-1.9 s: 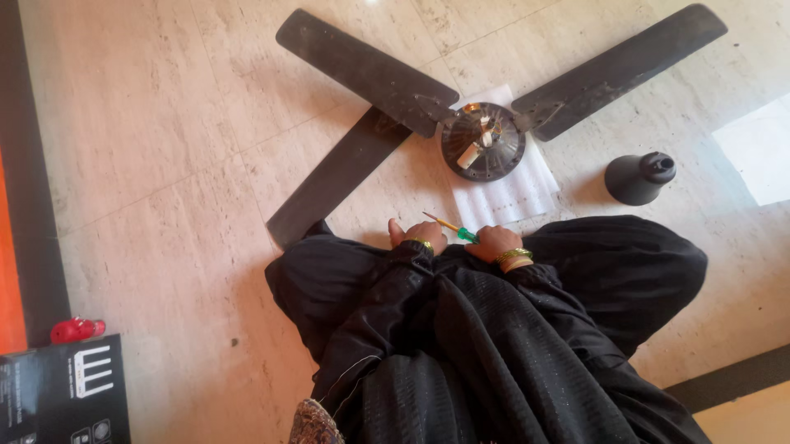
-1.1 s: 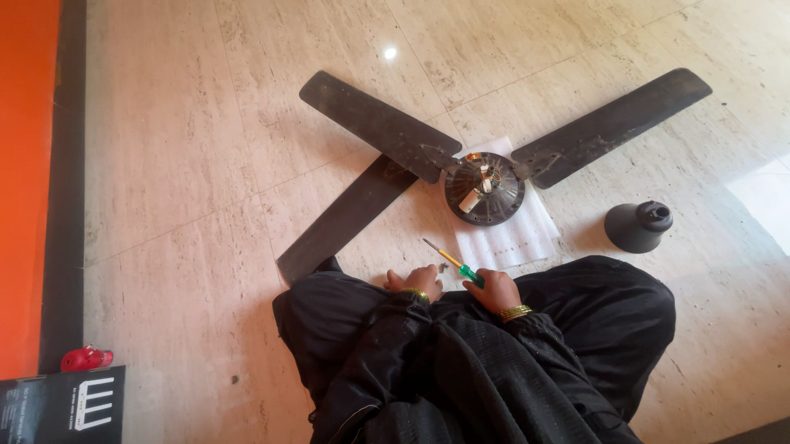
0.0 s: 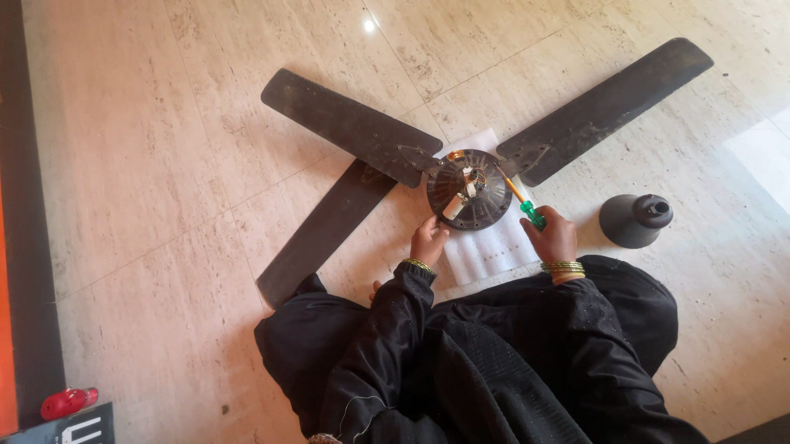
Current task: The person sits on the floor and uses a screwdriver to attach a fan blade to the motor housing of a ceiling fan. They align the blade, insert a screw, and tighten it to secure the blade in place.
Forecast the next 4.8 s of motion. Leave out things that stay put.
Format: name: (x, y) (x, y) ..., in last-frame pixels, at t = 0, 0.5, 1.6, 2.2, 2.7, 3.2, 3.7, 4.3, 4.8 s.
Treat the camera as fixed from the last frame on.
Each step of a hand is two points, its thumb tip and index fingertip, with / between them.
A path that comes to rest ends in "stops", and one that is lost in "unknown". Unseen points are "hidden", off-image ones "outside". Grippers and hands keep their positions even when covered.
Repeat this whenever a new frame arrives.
green-handled screwdriver: (523, 203) (529, 221) (529, 221) (525, 213) (527, 210) (531, 210) (540, 209) stops
left hand: (447, 232)/(440, 213) (483, 268)/(459, 227) (502, 287)/(499, 246) (505, 285)/(502, 244) stops
right hand: (523, 220)/(537, 216) (533, 238)/(542, 222) (534, 239)/(538, 217) (536, 225)/(534, 215) (536, 222)/(538, 209) (538, 226)/(540, 206) (550, 222)/(551, 203) stops

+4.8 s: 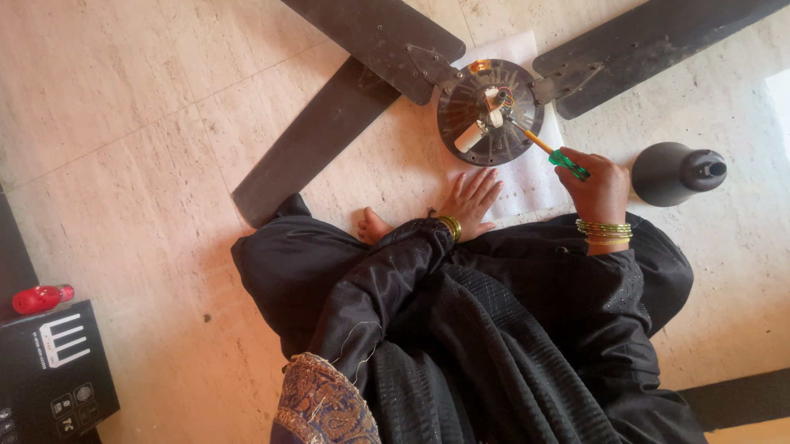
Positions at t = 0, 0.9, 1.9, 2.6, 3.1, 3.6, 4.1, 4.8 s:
green-handled screwdriver: (551, 153) (490, 179) (453, 182) (449, 164) (453, 152) (449, 143) (442, 168) (483, 194)
single dark fan blade: (316, 139) (316, 139) (316, 139) (316, 139) (316, 139) (316, 139) (316, 139) (300, 123)
ceiling fan motor with two blades: (490, 112) (490, 112) (490, 112) (488, 110) (489, 115) (477, 112) (462, 114) (462, 114)
left hand: (493, 225)/(499, 180) (497, 225)/(501, 180) (498, 223)/(499, 183) (495, 209)/(501, 175) (492, 215)/(499, 179) (488, 218)/(494, 180) (389, 194)/(391, 170) (297, 174)/(262, 113)
right hand: (558, 169)/(565, 148) (511, 185)/(513, 168) (482, 200)/(475, 178) (470, 189)/(466, 162) (466, 174)/(464, 145) (461, 159)/(457, 133) (465, 183)/(460, 156) (514, 209)/(510, 188)

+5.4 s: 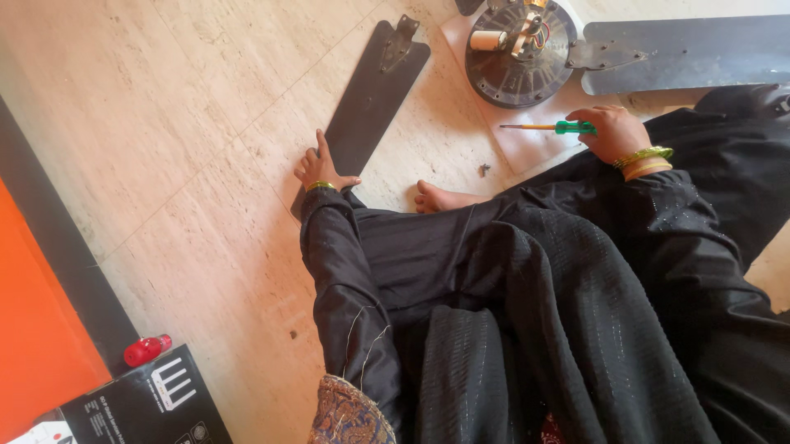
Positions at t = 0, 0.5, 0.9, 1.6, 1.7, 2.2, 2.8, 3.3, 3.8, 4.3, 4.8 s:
single dark fan blade: (364, 117) (374, 119) (339, 137) (406, 172) (408, 181) (413, 187) (412, 183) stops
left hand: (358, 182)/(314, 130) (340, 154)/(324, 157) (291, 162)/(281, 171) (337, 208)/(335, 218) (341, 215)/(337, 220) (350, 219)/(341, 214) (354, 217)/(348, 216) stops
right hand: (582, 138)/(570, 120) (571, 138)/(570, 128) (556, 142)/(555, 133) (486, 174)/(480, 170) (477, 183)/(472, 181) (469, 187)/(466, 186) (468, 186)/(464, 184) (471, 181)/(467, 180) (463, 189)/(468, 181) (468, 186)/(471, 180) (483, 173)/(492, 170)

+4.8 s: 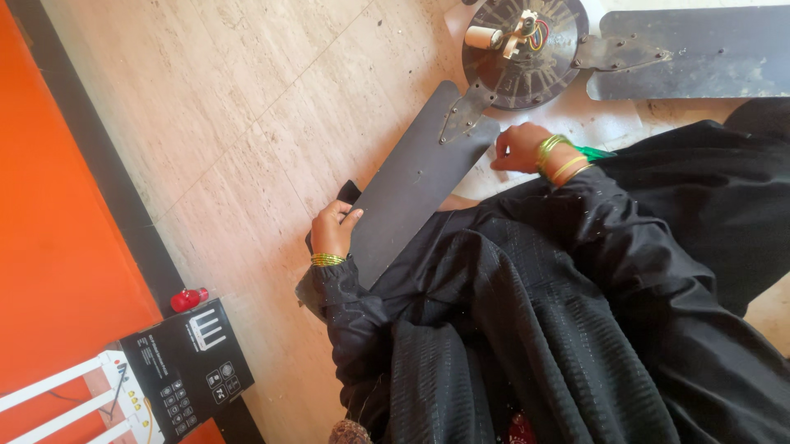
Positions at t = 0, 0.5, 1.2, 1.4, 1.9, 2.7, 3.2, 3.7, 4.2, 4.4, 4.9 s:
single dark fan blade: (402, 189) (401, 192) (406, 193) (407, 196) (395, 213) (400, 213) (403, 218) (408, 217) stops
small dark screws: hidden (520, 112) hidden hidden hidden hidden hidden hidden (549, 106) (542, 102) (519, 107)
left hand: (360, 211)/(350, 210) (362, 209)/(352, 209) (369, 210)/(360, 213) (373, 211)/(362, 213) (371, 215)/(360, 216) (379, 211)/(368, 213) (381, 213)/(370, 214) (385, 213)/(374, 214) (389, 214)/(376, 213) stops
right hand: (497, 166)/(507, 162) (522, 100)/(519, 111) (549, 177)/(574, 166) (528, 192)/(550, 178) (529, 199)/(556, 176) (530, 197)/(553, 180) (533, 197)/(551, 186) (539, 185)/(549, 177) (564, 106)/(555, 99) (555, 100)/(551, 89) (533, 103)/(531, 94)

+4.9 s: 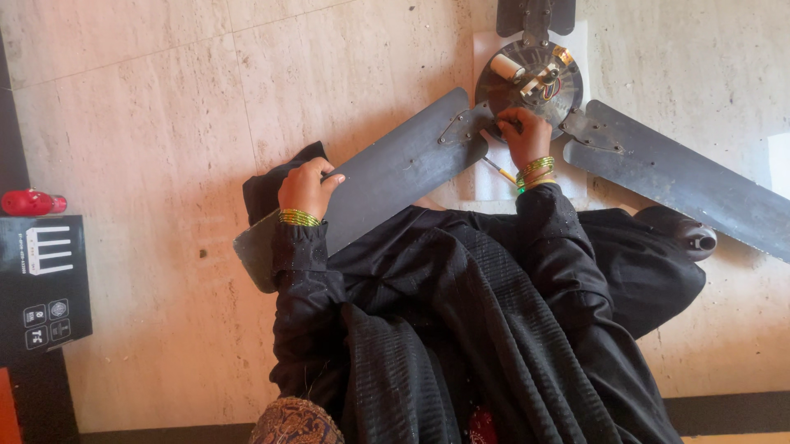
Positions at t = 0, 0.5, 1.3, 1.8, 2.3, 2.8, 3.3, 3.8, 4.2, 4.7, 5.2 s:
right hand: (503, 123)/(504, 114) (494, 122)/(496, 115) (494, 126)/(500, 124) (497, 128)/(499, 121) (498, 128)/(497, 119) (497, 127)/(500, 122) (498, 128)/(499, 113) (500, 130)/(493, 119) (488, 128)/(498, 120) (496, 131)/(498, 123) (494, 134)/(492, 126)

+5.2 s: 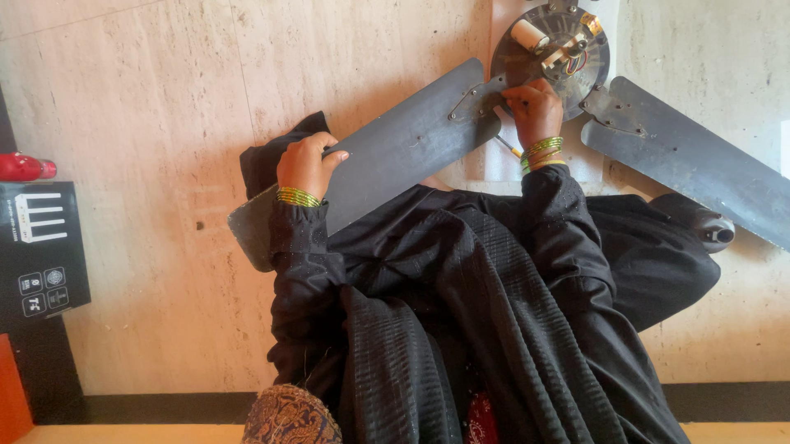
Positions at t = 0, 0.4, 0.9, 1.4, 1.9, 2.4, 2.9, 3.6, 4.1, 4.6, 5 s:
small dark screws: (506, 96) (517, 100) (517, 102) (519, 103) (517, 100) (514, 85) (509, 80) (512, 85) hidden hidden hidden
left hand: (347, 154)/(334, 147) (346, 155)/(334, 149) (346, 155)/(333, 148) (347, 155)/(333, 149) (346, 155)/(332, 149) (346, 158)/(333, 152) (346, 156)/(331, 148) (343, 155)/(328, 148) (500, 172)/(502, 121) (485, 140)/(498, 119) (482, 140)/(497, 121)
right hand: (510, 103)/(508, 94) (507, 101)/(514, 93) (503, 102)/(511, 93) (509, 102)/(515, 97) (510, 101)/(513, 90) (511, 85)/(511, 76) (504, 80)/(506, 73) (506, 84)/(510, 81) (509, 84)/(515, 79) (512, 80)/(513, 76) (517, 79)/(517, 70)

